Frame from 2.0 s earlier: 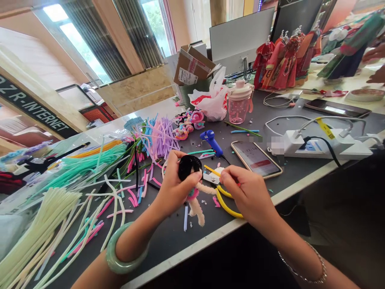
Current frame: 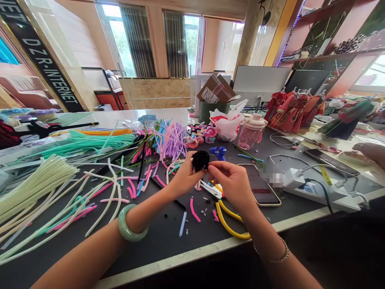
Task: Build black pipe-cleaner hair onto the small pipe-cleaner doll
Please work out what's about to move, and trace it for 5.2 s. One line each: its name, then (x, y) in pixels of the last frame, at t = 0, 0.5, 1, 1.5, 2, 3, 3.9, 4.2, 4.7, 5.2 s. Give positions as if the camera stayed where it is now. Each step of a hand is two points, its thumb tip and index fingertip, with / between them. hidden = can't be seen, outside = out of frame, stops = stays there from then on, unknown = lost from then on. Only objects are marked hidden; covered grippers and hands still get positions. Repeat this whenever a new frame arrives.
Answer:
black-haired pipe-cleaner doll: (199, 167) (204, 170) (204, 170) (205, 170) (207, 171) (201, 168) (188, 159) (186, 160) (201, 168) (209, 173)
red and yellow handled scissors: (221, 201) (221, 201) (221, 201) (221, 201) (221, 201) (221, 201) (226, 193) (243, 201) (243, 212) (244, 211)
left hand: (210, 172)/(202, 160) (207, 180)/(206, 160) (208, 183)/(206, 162) (206, 182)/(205, 162) (206, 182)/(207, 161) (206, 176)/(202, 163) (189, 152)/(189, 160) (185, 143)/(190, 160) (203, 153)/(203, 165) (209, 161)/(212, 172)
right hand: (207, 168)/(205, 168) (212, 165)/(212, 170) (212, 168)/(212, 169) (214, 169)/(211, 173) (213, 171)/(215, 182) (220, 181)/(220, 186) (240, 213)/(231, 195) (247, 223)/(244, 208) (267, 258)/(233, 219) (265, 249)/(234, 222)

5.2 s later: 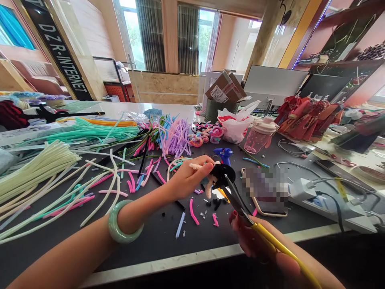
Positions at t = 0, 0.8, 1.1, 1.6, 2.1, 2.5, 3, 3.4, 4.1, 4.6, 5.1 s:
black-haired pipe-cleaner doll: (214, 175) (219, 178) (218, 179) (218, 178) (220, 179) (219, 178) (210, 173) (208, 167) (197, 158) (207, 163) (217, 171)
red and yellow handled scissors: (249, 221) (248, 220) (248, 218) (247, 218) (249, 218) (249, 219) (249, 218) (256, 213) (234, 212) (228, 207) (228, 207)
left hand: (216, 163)/(216, 174) (216, 166)/(216, 175) (216, 165)/(215, 176) (216, 166)/(215, 177) (221, 172)/(219, 178) (218, 170)/(216, 178) (210, 158)/(208, 174) (212, 160)/(207, 164) (205, 159)/(197, 148) (214, 167)/(206, 158) (224, 180)/(219, 163)
right hand: (271, 267)/(235, 230) (270, 241)/(245, 252) (257, 240)/(248, 252) (263, 243)/(237, 239) (273, 240)/(243, 248) (249, 231)/(245, 248) (272, 247)/(235, 237) (286, 241)/(244, 226) (233, 226)/(235, 213) (230, 188)/(229, 178) (222, 162)/(219, 153)

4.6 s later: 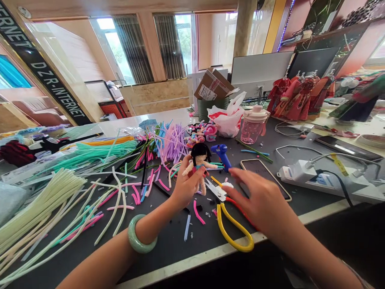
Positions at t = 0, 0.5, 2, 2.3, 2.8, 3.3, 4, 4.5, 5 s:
black-haired pipe-cleaner doll: (200, 164) (210, 170) (210, 174) (209, 174) (213, 177) (214, 179) (213, 179) (213, 180) (216, 181)
left hand: (206, 167)/(199, 159) (217, 177)/(211, 162) (218, 176)/(213, 173) (217, 176)/(213, 174) (208, 163)/(213, 172) (216, 170)/(218, 169) (215, 169)/(216, 168) (217, 168)/(215, 167) (215, 164)/(211, 175)
right hand: (225, 184)/(224, 174) (212, 161)/(209, 153) (215, 160)/(216, 155) (213, 162)/(216, 157) (216, 167)/(217, 163) (215, 167)/(217, 164) (221, 163)/(218, 163) (220, 162)/(216, 163) (214, 165)/(213, 161)

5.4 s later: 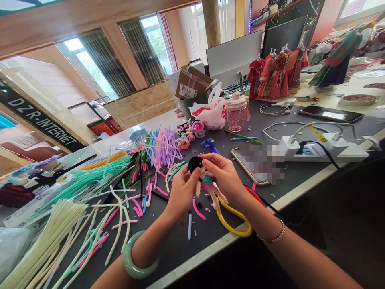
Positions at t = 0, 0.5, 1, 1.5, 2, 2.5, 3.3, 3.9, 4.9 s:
black-haired pipe-cleaner doll: (203, 177) (202, 176) (203, 177) (199, 178) (194, 175) (194, 176) (189, 186) (188, 196) (191, 200)
red and yellow handled scissors: (220, 199) (220, 199) (220, 199) (220, 199) (220, 199) (220, 199) (225, 195) (225, 190) (248, 169)
left hand: (204, 166)/(201, 171) (205, 168)/(200, 170) (200, 165)/(201, 165) (202, 166)/(198, 165) (203, 174)/(197, 170) (203, 174)/(198, 170) (188, 167)/(190, 160) (178, 172)/(184, 164) (202, 189)/(192, 175)
right hand: (199, 163)/(198, 159) (199, 162)/(196, 159) (203, 157)/(198, 159) (195, 168)/(196, 161) (203, 171)/(195, 169) (206, 174)/(196, 174) (235, 211)/(237, 200) (235, 201)/(237, 190) (248, 190)/(255, 170)

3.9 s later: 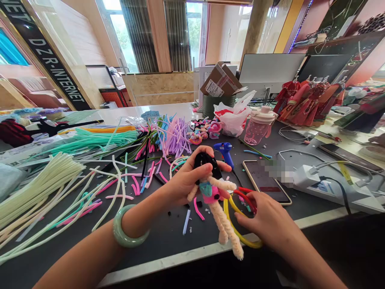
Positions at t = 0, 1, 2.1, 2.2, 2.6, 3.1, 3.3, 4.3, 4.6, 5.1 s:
black-haired pipe-cleaner doll: (211, 191) (211, 196) (213, 198) (213, 198) (213, 198) (214, 195) (214, 196) (215, 193) (215, 192) (219, 194)
red and yellow handled scissors: (232, 197) (275, 185) (260, 202) (260, 202) (259, 201) (257, 201) (255, 201) (256, 200) (266, 199) (286, 198)
left hand: (212, 164)/(210, 158) (226, 189)/(217, 172) (227, 196)/(225, 180) (227, 195)/(225, 180) (226, 194)/(224, 179) (223, 194)/(224, 181) (224, 196)/(222, 180) (224, 195)/(213, 176) (225, 196)/(212, 178) (235, 209)/(223, 186)
right hand: (238, 211)/(242, 201) (267, 205)/(275, 188) (270, 214)/(265, 205) (271, 213)/(265, 211) (271, 210)/(266, 222) (258, 207)/(271, 200) (253, 207)/(267, 198) (260, 207)/(269, 202) (264, 205)/(272, 196) (286, 201)/(294, 193)

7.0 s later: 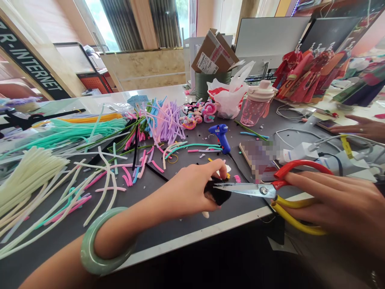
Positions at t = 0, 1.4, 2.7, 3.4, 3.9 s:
black-haired pipe-cleaner doll: (216, 195) (215, 197) (217, 201) (219, 202) (212, 186)
red and yellow handled scissors: (271, 193) (260, 189) (259, 193) (262, 194) (271, 173)
left hand: (220, 206)/(225, 185) (220, 210)/(221, 176) (220, 217)/(223, 181) (219, 215)/(223, 186) (220, 202)/(216, 172)
right hand: (294, 196)/(283, 198) (268, 189)/(269, 182) (266, 191)/(268, 186) (271, 187)/(272, 187) (273, 182)/(279, 172)

